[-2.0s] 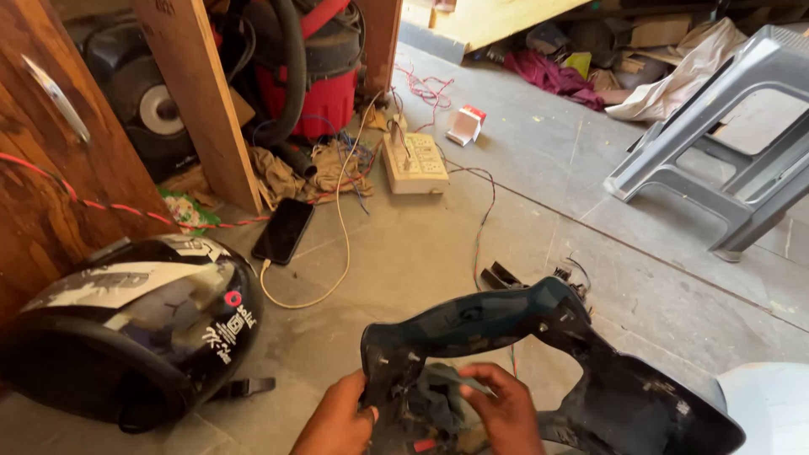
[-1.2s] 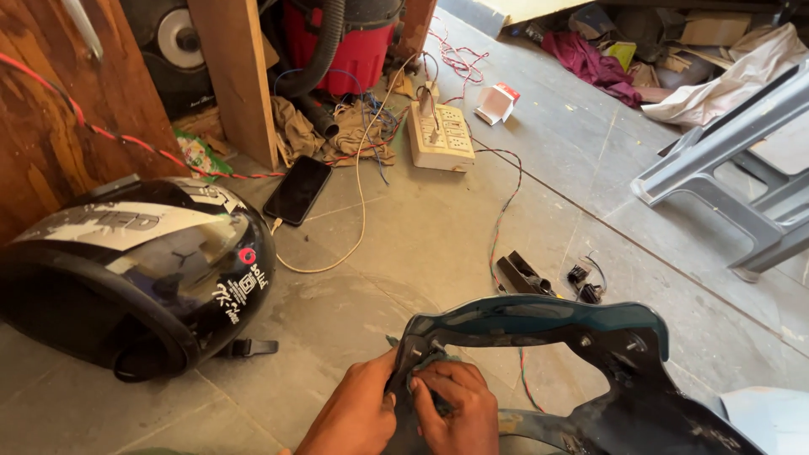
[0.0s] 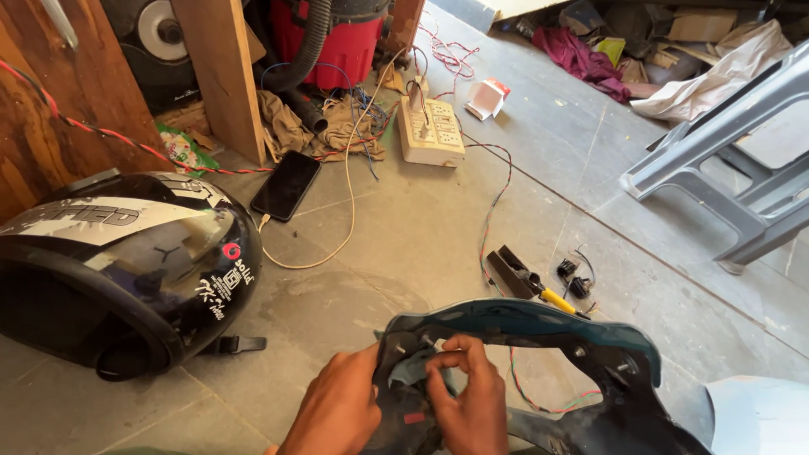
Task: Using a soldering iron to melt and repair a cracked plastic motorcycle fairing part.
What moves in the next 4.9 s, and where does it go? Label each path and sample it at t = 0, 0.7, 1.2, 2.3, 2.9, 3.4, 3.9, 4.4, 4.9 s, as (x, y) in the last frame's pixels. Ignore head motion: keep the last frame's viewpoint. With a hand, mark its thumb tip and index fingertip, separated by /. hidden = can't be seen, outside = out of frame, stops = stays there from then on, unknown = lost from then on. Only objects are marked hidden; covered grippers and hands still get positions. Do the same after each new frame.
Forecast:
dark teal plastic motorcycle fairing: (619, 404) (612, 412) (600, 421) (625, 385) (618, 383) (633, 392) (610, 379) (611, 378) (617, 383)
grey-green cloth rag: (412, 369) (449, 364) stops
yellow-handled soldering iron: (556, 301) (556, 301) (556, 301) hidden hidden (574, 423) (513, 356) (501, 343) (497, 335)
left hand: (367, 393)/(392, 355) (404, 374)/(385, 358) (392, 378)/(352, 371) (417, 392)/(395, 355) (417, 382)/(393, 353) (414, 385)/(392, 359) (402, 393)/(389, 353) stops

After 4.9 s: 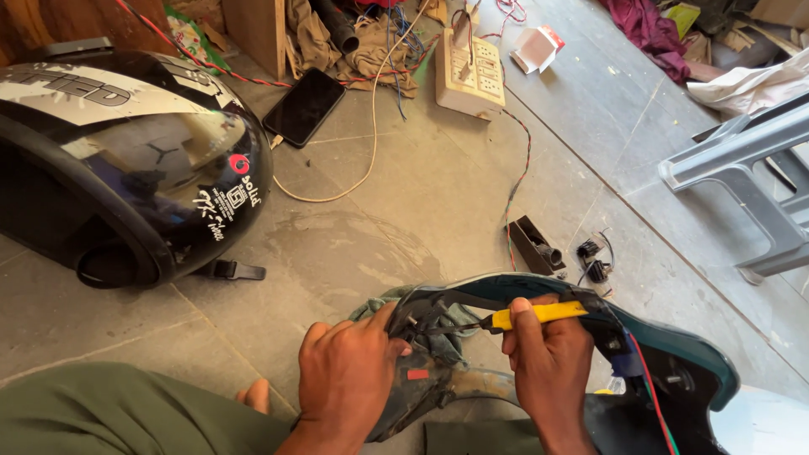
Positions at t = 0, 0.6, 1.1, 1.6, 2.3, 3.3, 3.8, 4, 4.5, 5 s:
yellow-handled soldering iron: (536, 313) (533, 313) (531, 299) stops
left hand: (407, 348)/(395, 304) (409, 344)/(396, 308) (407, 342)/(397, 318) (408, 343)/(395, 311) (406, 341)/(394, 309) (408, 344)/(394, 314) (406, 345)/(394, 313) (407, 342)/(395, 308) (407, 341)/(395, 313) (408, 340)/(393, 320)
right hand: (520, 301)/(512, 324) (515, 299)/(510, 323) (512, 287)/(509, 322) stops

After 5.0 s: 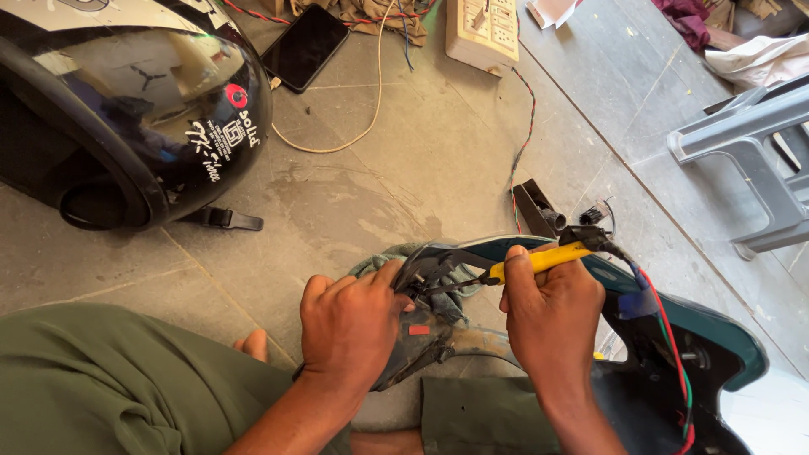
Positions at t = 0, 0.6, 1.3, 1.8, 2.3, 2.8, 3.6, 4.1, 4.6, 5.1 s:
right hand: (516, 247)/(508, 279) (510, 243)/(508, 280) (507, 241)/(506, 277) (505, 240)/(506, 282) (503, 238)/(504, 273) (502, 239)/(504, 281) (522, 243)/(519, 272) (512, 240)/(510, 272) (505, 239)/(507, 283) (502, 242)/(505, 281)

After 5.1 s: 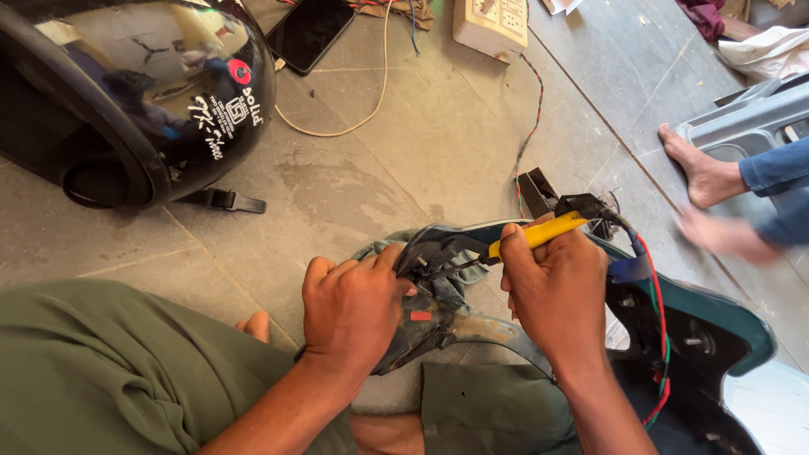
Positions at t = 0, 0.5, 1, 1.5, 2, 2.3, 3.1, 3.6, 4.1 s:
right hand: (506, 225)/(508, 265) (504, 227)/(506, 257) (518, 222)/(516, 255) (510, 222)/(508, 254) (507, 220)/(508, 269) (502, 221)/(503, 259) (502, 223)/(504, 251) (520, 235)/(519, 257) (519, 236)/(519, 253)

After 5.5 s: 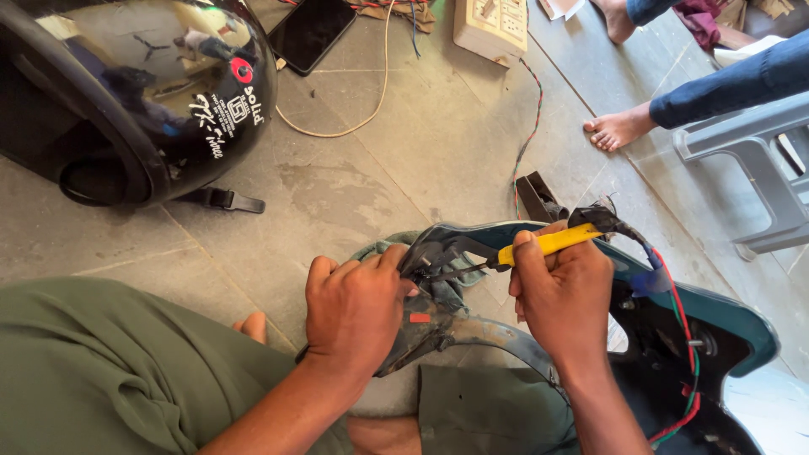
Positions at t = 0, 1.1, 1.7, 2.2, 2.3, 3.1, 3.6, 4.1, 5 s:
yellow-handled soldering iron: (547, 244) (533, 227) (530, 228) (535, 231) (546, 236) (548, 277) (551, 278) (549, 258) (550, 244)
right hand: (523, 232)/(521, 256) (503, 219)/(507, 263) (501, 222)/(508, 254) (508, 223)/(509, 246) (522, 224)/(520, 246) (525, 265)/(522, 270) (529, 266)/(526, 269) (525, 248)/(522, 263) (524, 230)/(522, 263)

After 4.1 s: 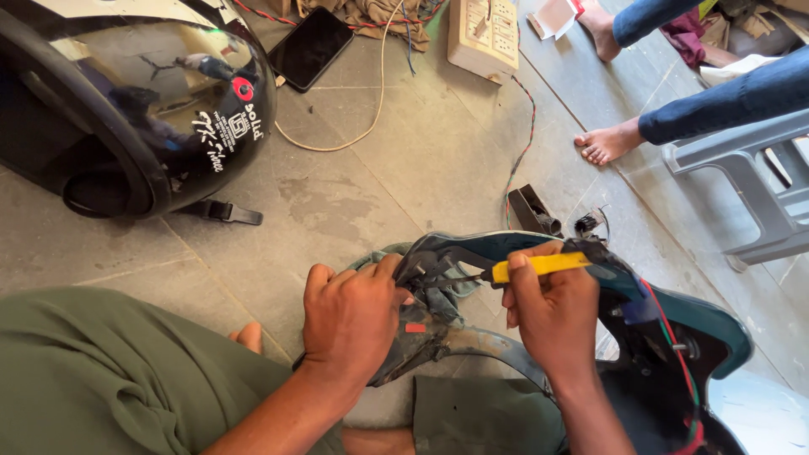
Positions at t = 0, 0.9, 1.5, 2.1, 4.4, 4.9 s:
dark teal plastic motorcycle fairing: (632, 354) (631, 353) (631, 355) (632, 355) hidden (578, 356)
yellow-handled soldering iron: (538, 265) (539, 252) (540, 263) (533, 262) (634, 269) (578, 255)
right hand: (515, 256)/(513, 270) (513, 238)/(512, 270) (516, 252)/(512, 272) (510, 251)/(507, 267) (627, 260)/(620, 259) (590, 314)/(574, 301)

